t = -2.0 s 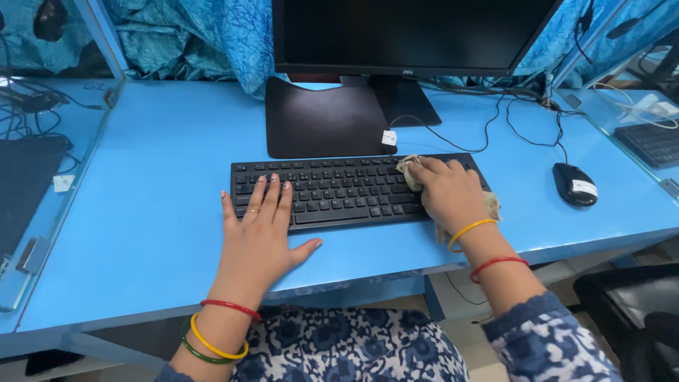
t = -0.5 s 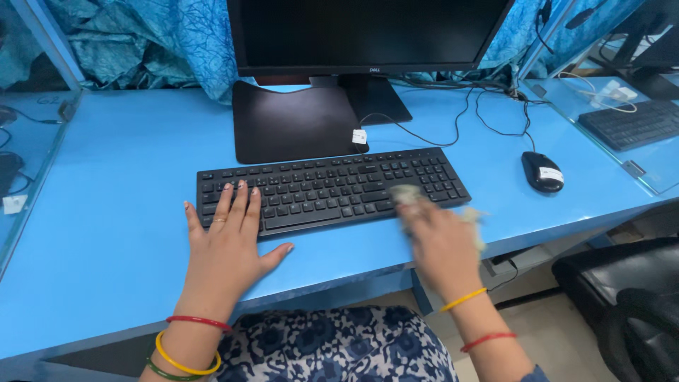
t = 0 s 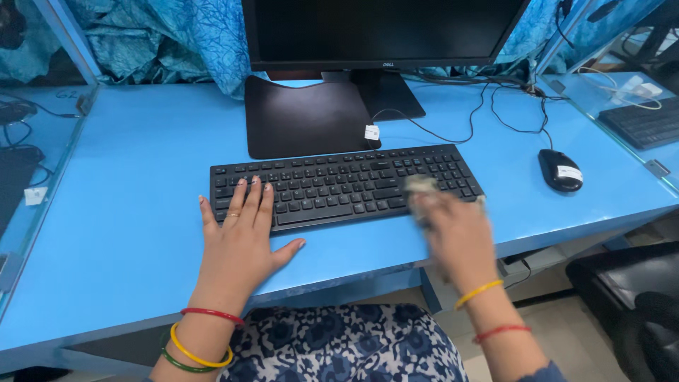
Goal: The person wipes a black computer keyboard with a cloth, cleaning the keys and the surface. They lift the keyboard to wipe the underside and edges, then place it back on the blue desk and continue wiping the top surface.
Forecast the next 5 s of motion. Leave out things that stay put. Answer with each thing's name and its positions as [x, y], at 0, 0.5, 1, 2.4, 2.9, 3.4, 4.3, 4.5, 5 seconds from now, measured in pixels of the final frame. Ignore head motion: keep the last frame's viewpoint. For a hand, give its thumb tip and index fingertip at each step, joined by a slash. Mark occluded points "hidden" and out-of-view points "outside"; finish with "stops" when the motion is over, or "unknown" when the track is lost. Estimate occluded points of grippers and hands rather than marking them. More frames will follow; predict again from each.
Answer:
beige cleaning cloth: [437, 199] [461, 194] [408, 168] [283, 165] [274, 169] [357, 180] [465, 177] [409, 181] [453, 174]
left hand: [301, 242]/[265, 186] [303, 243]/[267, 186] [303, 243]/[268, 188] [254, 243]/[186, 175] [250, 247]/[192, 170] [257, 244]/[220, 182] [300, 230]/[281, 182] [298, 230]/[280, 182] [302, 229]/[282, 187]
right hand: [430, 229]/[420, 200] [440, 217]/[438, 186] [384, 177]/[372, 165] [263, 188]/[235, 172] [246, 180]/[230, 166] [349, 202]/[331, 180] [448, 188]/[453, 165] [380, 214]/[369, 187] [441, 195]/[441, 171]

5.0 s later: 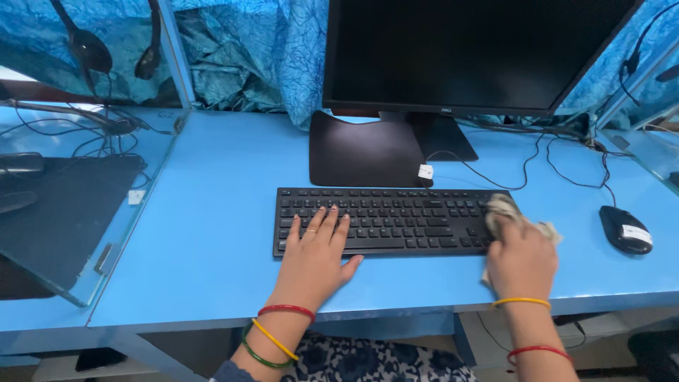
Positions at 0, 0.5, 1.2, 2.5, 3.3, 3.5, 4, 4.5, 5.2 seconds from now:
beige cleaning cloth: [513, 223] [397, 222] [424, 223] [390, 221] [454, 217] [504, 226] [487, 229] [485, 231] [418, 213]
right hand: [499, 242]/[500, 218] [404, 268]/[381, 239] [424, 264]/[399, 235] [397, 261]/[375, 233] [453, 250]/[435, 227] [497, 247]/[485, 223] [470, 248]/[456, 229] [466, 248]/[453, 227] [412, 230]/[397, 205]

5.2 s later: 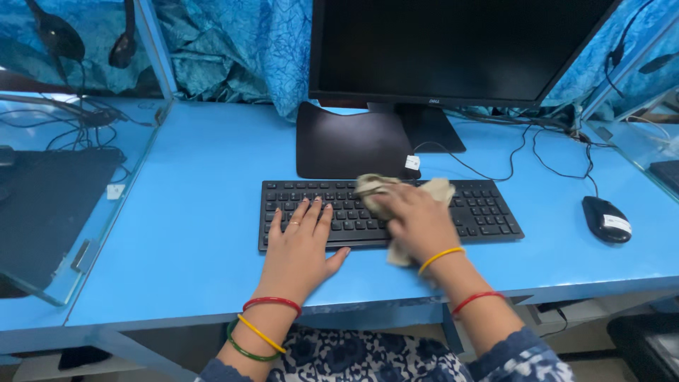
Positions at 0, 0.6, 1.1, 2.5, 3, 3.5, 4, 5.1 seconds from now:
black computer keyboard: [389, 213] [389, 213] [389, 213] [389, 213] [389, 213] [389, 213] [387, 216] [372, 188]
beige cleaning cloth: [404, 202] [394, 208] [437, 215] [307, 207] [399, 205] [461, 205] [508, 238] [491, 211]
left hand: [345, 250]/[327, 207] [344, 249]/[325, 204] [343, 247]/[323, 201] [283, 255]/[236, 179] [287, 257]/[256, 191] [290, 256]/[260, 192] [291, 247]/[251, 185] [220, 161]/[231, 162]
right hand: [398, 219]/[382, 194] [393, 247]/[367, 220] [411, 252]/[393, 218] [310, 251]/[276, 226] [406, 244]/[380, 216] [458, 231]/[439, 202] [511, 220]/[510, 204] [502, 203]/[513, 173]

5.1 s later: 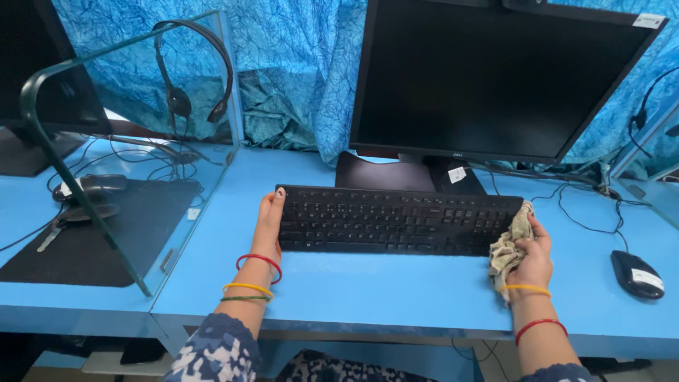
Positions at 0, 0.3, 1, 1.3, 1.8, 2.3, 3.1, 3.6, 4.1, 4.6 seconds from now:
beige cleaning cloth: [510, 251] [510, 249] [379, 198] [402, 192] [411, 194] [407, 194] [479, 208] [473, 205] [463, 207] [462, 204]
left hand: [279, 191]/[285, 194] [276, 190]/[286, 199] [276, 199]/[288, 210] [268, 199]/[287, 202] [270, 200]/[287, 201] [272, 200]/[289, 201] [271, 200]/[288, 203] [269, 199]/[285, 201] stops
right hand: [519, 244]/[529, 217] [525, 244]/[531, 219] [362, 214]/[354, 191] [378, 206]/[375, 185] [398, 208]/[390, 182] [395, 212]/[386, 181] [487, 212]/[480, 191] [472, 215]/[464, 194] [467, 217]/[458, 196] [469, 215]/[462, 189]

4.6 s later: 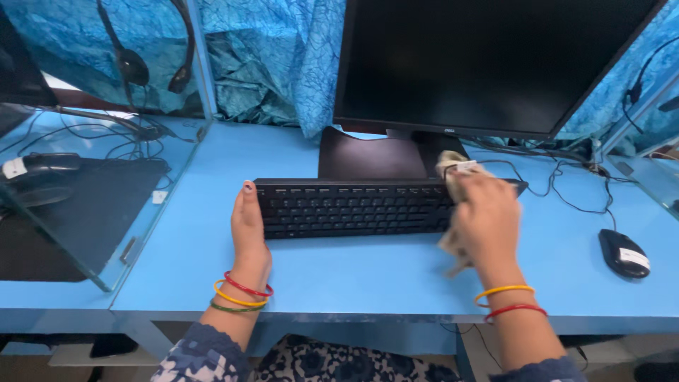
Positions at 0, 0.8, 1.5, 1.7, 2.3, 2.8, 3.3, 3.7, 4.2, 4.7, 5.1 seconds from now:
beige cleaning cloth: [463, 191] [407, 182] [323, 181] [364, 183] [317, 182] [328, 178] [420, 175] [317, 176] [334, 173] [417, 179] [319, 180]
right hand: [471, 203]/[464, 175] [406, 205]/[403, 171] [316, 208]/[305, 174] [370, 209]/[357, 178] [321, 211]/[307, 180] [321, 205]/[310, 174] [419, 196]/[414, 168] [323, 207]/[306, 180] [328, 202]/[314, 173] [415, 197]/[405, 172] [325, 200]/[310, 180]

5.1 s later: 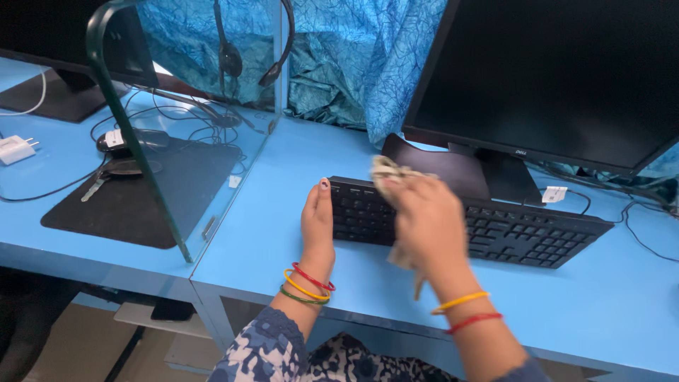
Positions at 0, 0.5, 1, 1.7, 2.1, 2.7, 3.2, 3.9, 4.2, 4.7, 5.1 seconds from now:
black computer keyboard: [459, 223] [453, 219] [445, 222] [442, 228] [449, 228] [470, 223] [479, 198] [467, 188] [470, 188] [477, 183] [473, 181]
beige cleaning cloth: [401, 187] [420, 191] [564, 256] [544, 260] [444, 242] [457, 229] [465, 185] [523, 177] [451, 171] [481, 176] [489, 185]
left hand: [322, 184]/[335, 187] [322, 182]/[332, 185] [332, 190]/[319, 184] [363, 212]/[331, 180] [360, 210]/[325, 178] [365, 255]/[376, 205] [383, 198]/[380, 165] [370, 179]/[356, 156] [372, 180]/[360, 152] [370, 176]/[367, 147] [365, 175]/[367, 147]
right hand: [405, 208]/[392, 186] [408, 202]/[398, 178] [577, 257]/[592, 224] [538, 270]/[551, 238] [438, 274]/[435, 243] [444, 248]/[441, 227] [450, 199]/[451, 176] [517, 184]/[534, 157] [429, 196]/[433, 165] [469, 195]/[477, 163] [481, 192]/[495, 163]

